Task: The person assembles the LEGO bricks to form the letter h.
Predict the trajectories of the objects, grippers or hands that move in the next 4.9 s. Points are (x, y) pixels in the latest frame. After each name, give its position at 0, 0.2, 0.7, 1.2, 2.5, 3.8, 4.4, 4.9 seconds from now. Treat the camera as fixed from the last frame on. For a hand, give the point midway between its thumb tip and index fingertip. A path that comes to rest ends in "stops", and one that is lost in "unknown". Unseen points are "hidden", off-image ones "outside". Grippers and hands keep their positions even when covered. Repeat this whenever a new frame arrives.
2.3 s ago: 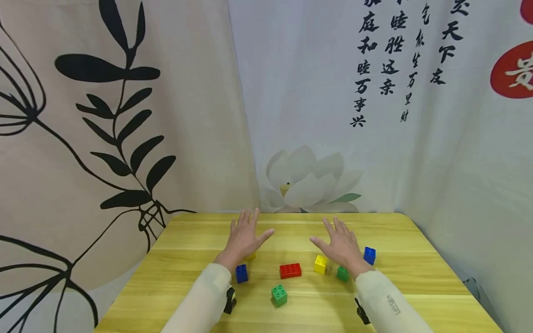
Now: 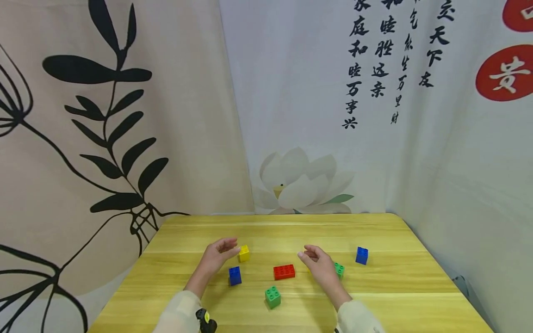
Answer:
green square brick: (273, 297) (273, 297) (273, 297) (273, 297) (273, 296) (274, 286) stops
left hand: (234, 243) (231, 247) (229, 257) (226, 264) (228, 271) (229, 272) (228, 273) (227, 267)
right hand: (296, 249) (294, 253) (287, 263) (280, 272) (266, 292) (271, 285) stops

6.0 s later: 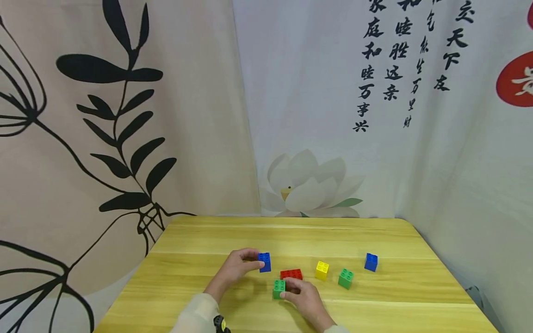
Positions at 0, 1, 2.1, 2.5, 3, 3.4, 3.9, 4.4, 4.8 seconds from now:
blue square brick: (264, 262) (275, 273) (279, 279) (279, 280) (279, 280) (276, 279) (268, 275) (262, 275) (262, 274)
green square brick: (279, 290) (279, 291) (278, 294) (277, 294) (278, 294) (275, 294) (268, 290) (262, 288) (262, 288)
left hand: (258, 259) (270, 269) (274, 276) (273, 277) (273, 278) (269, 276) (261, 273) (255, 270) (254, 263)
right hand: (276, 286) (275, 286) (274, 287) (274, 287) (274, 287) (276, 286) (279, 284) (284, 282) (292, 276)

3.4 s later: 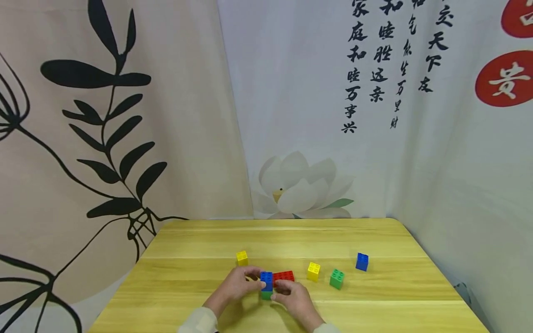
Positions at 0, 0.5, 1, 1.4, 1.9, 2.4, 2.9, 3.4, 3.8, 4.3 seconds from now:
blue square brick: (266, 281) (258, 278) (253, 277) stops
green square brick: (266, 296) (259, 293) (254, 291) stops
left hand: (261, 279) (253, 276) (246, 273) (245, 266) (252, 253) (264, 244) (284, 244) (299, 250) (305, 254) (307, 261)
right hand: (268, 288) (270, 286) (275, 284) (283, 278) (293, 269) (314, 258) (327, 255) (332, 257) (338, 262) (339, 269)

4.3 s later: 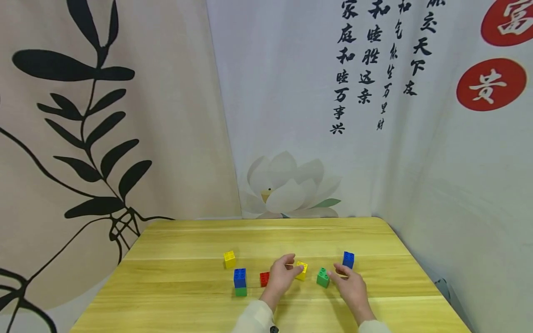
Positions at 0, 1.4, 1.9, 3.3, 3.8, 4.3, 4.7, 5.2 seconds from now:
yellow square brick: (301, 271) (307, 270) (309, 275) (311, 282) (311, 283) (311, 285) stops
green square brick: (323, 277) (323, 276) (324, 277) (324, 265) (317, 268) (313, 272) stops
left hand: (295, 260) (301, 268) (304, 273) (305, 280) stops
right hand: (326, 268) (321, 273) (322, 274) (321, 261) (314, 266) (310, 269) stops

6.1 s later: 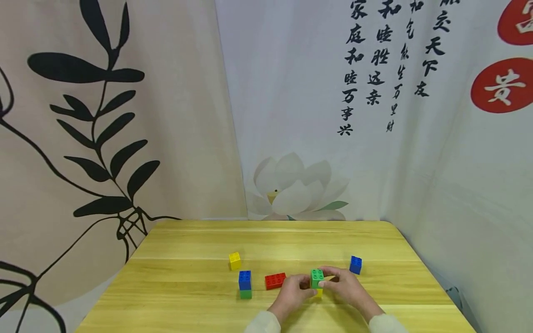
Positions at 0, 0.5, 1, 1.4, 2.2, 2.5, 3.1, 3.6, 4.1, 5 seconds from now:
left hand: (312, 287) (308, 282) (306, 269) (296, 254) (266, 234) (259, 235) (247, 244) (241, 256) (239, 265) (240, 274)
right hand: (313, 276) (316, 276) (316, 267) (315, 259) (302, 247) (295, 245) (278, 250) (270, 258) (272, 268) (273, 276)

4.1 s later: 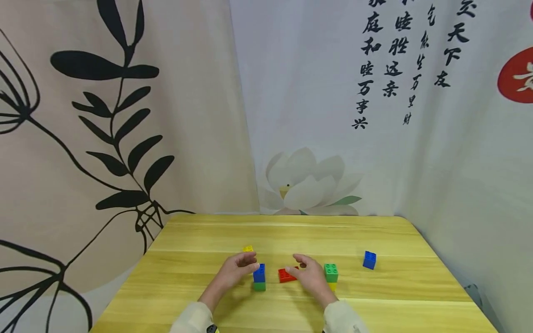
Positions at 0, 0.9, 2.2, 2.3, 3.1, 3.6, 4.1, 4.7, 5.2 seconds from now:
blue square brick: (260, 273) (259, 273) (259, 272) (259, 272) (259, 272) (264, 272) (272, 272) (284, 272) (293, 273)
green square brick: (260, 287) (260, 287) (259, 287) (259, 286) (259, 286) (264, 286) (272, 286) (284, 286) (293, 287)
long red brick: (288, 275) (287, 274) (287, 274) (288, 274) (284, 262) (289, 250) (306, 244) (318, 241) (322, 245)
left hand: (253, 258) (254, 267) (253, 268) (253, 267) (254, 269) (258, 269) (266, 269) (278, 269) (287, 270)
right hand: (285, 261) (286, 269) (286, 276) (287, 276) (283, 264) (287, 253) (305, 244) (317, 242) (321, 245)

